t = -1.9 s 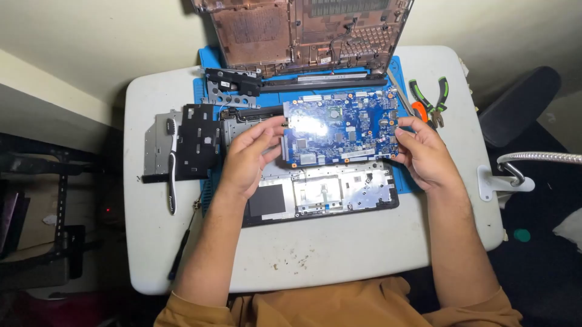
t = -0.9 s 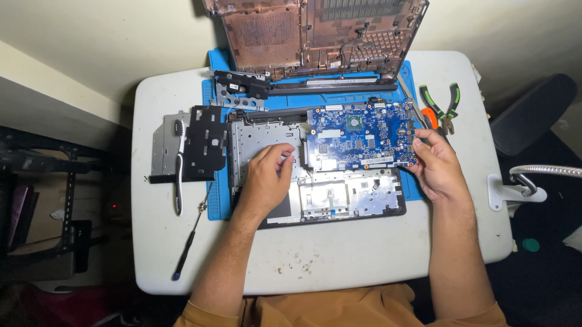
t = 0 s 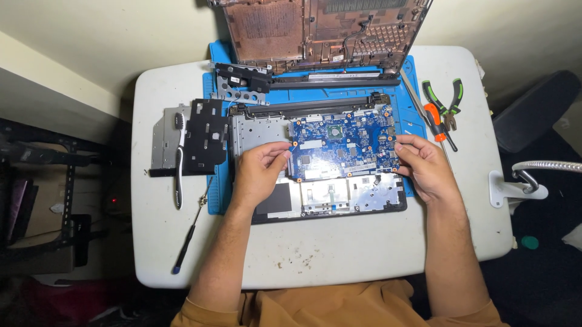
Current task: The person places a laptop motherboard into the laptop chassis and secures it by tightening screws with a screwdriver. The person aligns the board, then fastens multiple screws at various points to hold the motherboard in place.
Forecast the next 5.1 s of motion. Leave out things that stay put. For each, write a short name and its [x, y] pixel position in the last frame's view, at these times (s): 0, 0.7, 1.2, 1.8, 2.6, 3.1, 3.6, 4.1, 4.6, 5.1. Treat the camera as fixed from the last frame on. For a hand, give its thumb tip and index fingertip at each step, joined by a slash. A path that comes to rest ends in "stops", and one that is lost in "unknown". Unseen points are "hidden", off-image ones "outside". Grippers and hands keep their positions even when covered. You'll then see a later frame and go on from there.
blue laptop motherboard: [344, 144] [347, 141] [344, 143] [349, 142] [386, 117] [381, 120] stops
left hand: [288, 154]/[290, 146] [292, 149]/[293, 140] [289, 152]/[292, 145] [288, 147]/[295, 140] [320, 182]/[304, 171] [295, 168]/[293, 165] [307, 179]/[312, 167] [305, 168]/[327, 165] [302, 169]/[305, 169] [284, 155]/[306, 143]
right hand: [399, 147]/[395, 141] [400, 140]/[401, 130] [396, 147]/[399, 136] [406, 147]/[400, 141] [447, 125]/[432, 124] stops

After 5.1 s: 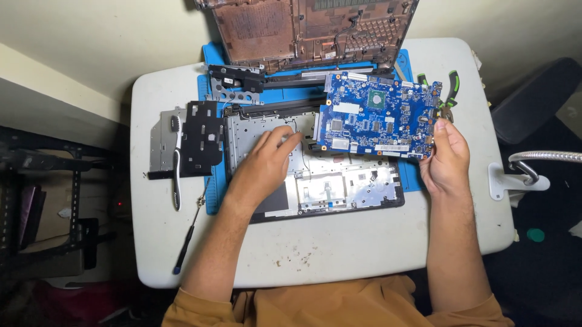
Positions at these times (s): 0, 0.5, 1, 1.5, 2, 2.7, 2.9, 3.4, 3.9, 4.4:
blue laptop motherboard: [377, 115] [382, 114] [380, 115] [381, 114] [383, 113] [405, 94] [410, 90] [390, 101] [392, 103] [359, 133]
thin black and white antenna wire: [302, 148] [306, 148] [306, 158] [300, 123] [291, 114] [241, 121] [239, 120] [288, 133] stops
left hand: [279, 153]/[300, 140] [291, 139]/[306, 137] [298, 144]/[297, 150] [283, 138]/[290, 139] [292, 113]/[292, 113] [240, 123]/[236, 119] [234, 123]/[225, 115] [305, 175]/[329, 166] [311, 189]/[311, 163] [265, 163]/[270, 148]
right hand: [441, 121]/[427, 116] [445, 121]/[431, 116] [443, 122]/[430, 117] [446, 122]/[431, 116] [446, 122]/[432, 116] [463, 119]/[449, 114] [466, 118]/[452, 114] [454, 116]/[439, 116] [456, 117]/[442, 114] [420, 126]/[408, 125]

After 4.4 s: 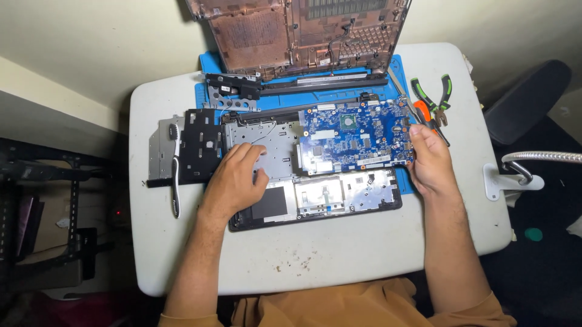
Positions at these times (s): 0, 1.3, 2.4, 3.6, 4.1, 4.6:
blue laptop motherboard: [355, 137] [337, 138] [334, 150] [342, 187] [344, 179] [343, 179]
left hand: [262, 168]/[267, 154] [296, 174]/[283, 147] [295, 185]/[283, 152] [304, 222]/[292, 189] [306, 212]/[293, 179] [302, 212]/[294, 178]
right hand: [414, 129]/[402, 128] [402, 123]/[391, 132] [390, 144]/[387, 140] [396, 185]/[397, 178] [397, 178]/[398, 169] [395, 177]/[397, 168]

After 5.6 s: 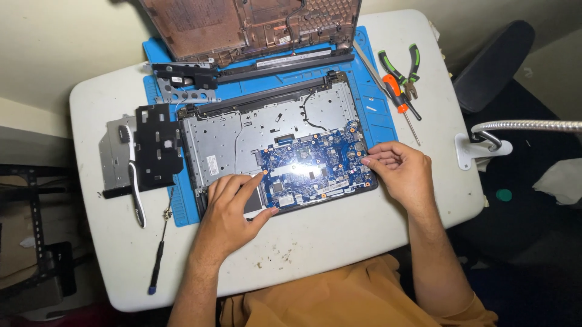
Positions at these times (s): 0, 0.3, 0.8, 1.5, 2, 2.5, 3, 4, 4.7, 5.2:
left hand: [274, 210]/[263, 178] [274, 209]/[263, 176] [275, 206]/[262, 173] [265, 203]/[263, 179] [262, 200]/[258, 179] [265, 199]/[262, 177] [264, 198]/[262, 176] [265, 195]/[262, 175] [277, 209]/[264, 175] [276, 202]/[261, 167]
right hand: [366, 162]/[370, 151] [365, 158]/[377, 152] [363, 155]/[381, 150] [368, 161]/[387, 155] [365, 159]/[384, 155] [365, 160]/[384, 153] [367, 160]/[390, 158] [368, 161]/[389, 160] [369, 160]/[387, 159] [404, 148]/[418, 157]

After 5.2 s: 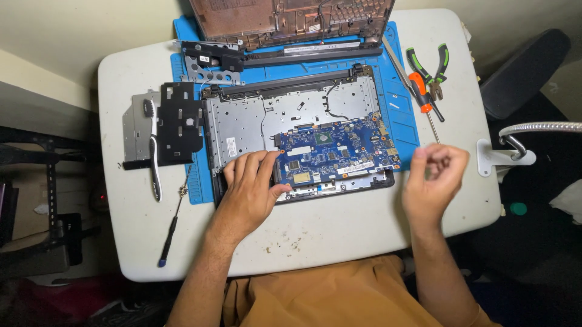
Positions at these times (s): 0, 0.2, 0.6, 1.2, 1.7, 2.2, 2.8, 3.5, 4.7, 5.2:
blue laptop motherboard: [335, 151] [334, 151] [334, 152] [332, 156] [333, 157] [334, 158] [333, 159] [334, 155] [334, 156] [334, 163]
left hand: [291, 187]/[279, 153] [292, 190]/[279, 154] [293, 192]/[281, 154] [291, 194]/[281, 159] [286, 189]/[276, 162] [284, 188]/[277, 163] [283, 188]/[277, 164] [282, 183]/[276, 161] [285, 181]/[279, 158] [285, 196]/[280, 163]
right hand: [424, 146]/[438, 156] [340, 203]/[352, 199] [321, 214]/[322, 191] [359, 171]/[360, 153] [383, 152]/[389, 146] [383, 156]/[389, 149] [383, 156]/[389, 149] [385, 153]/[390, 142] [384, 153]/[389, 143] [381, 157]/[386, 153]

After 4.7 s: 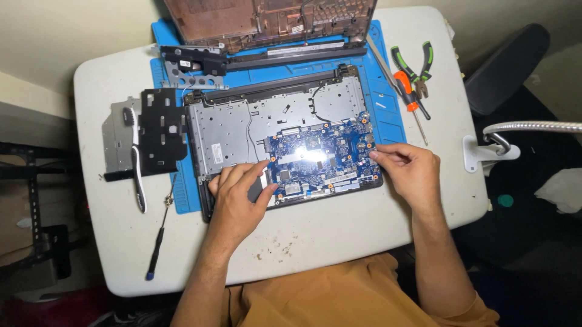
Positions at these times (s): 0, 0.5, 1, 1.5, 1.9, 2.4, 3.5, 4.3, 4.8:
black display cable with connector: [315, 112] [315, 112] [315, 112] [315, 111] [317, 109] [315, 100] [316, 113] stops
left hand: [274, 187]/[267, 164] [275, 202]/[269, 169] stops
right hand: [372, 155]/[377, 144] [370, 159]/[375, 154] [356, 137]/[361, 124] [335, 113]/[332, 118] [341, 111]/[341, 114] [321, 131]/[304, 138] [346, 121]/[330, 111] [369, 146]/[375, 139] [370, 147]/[374, 140]

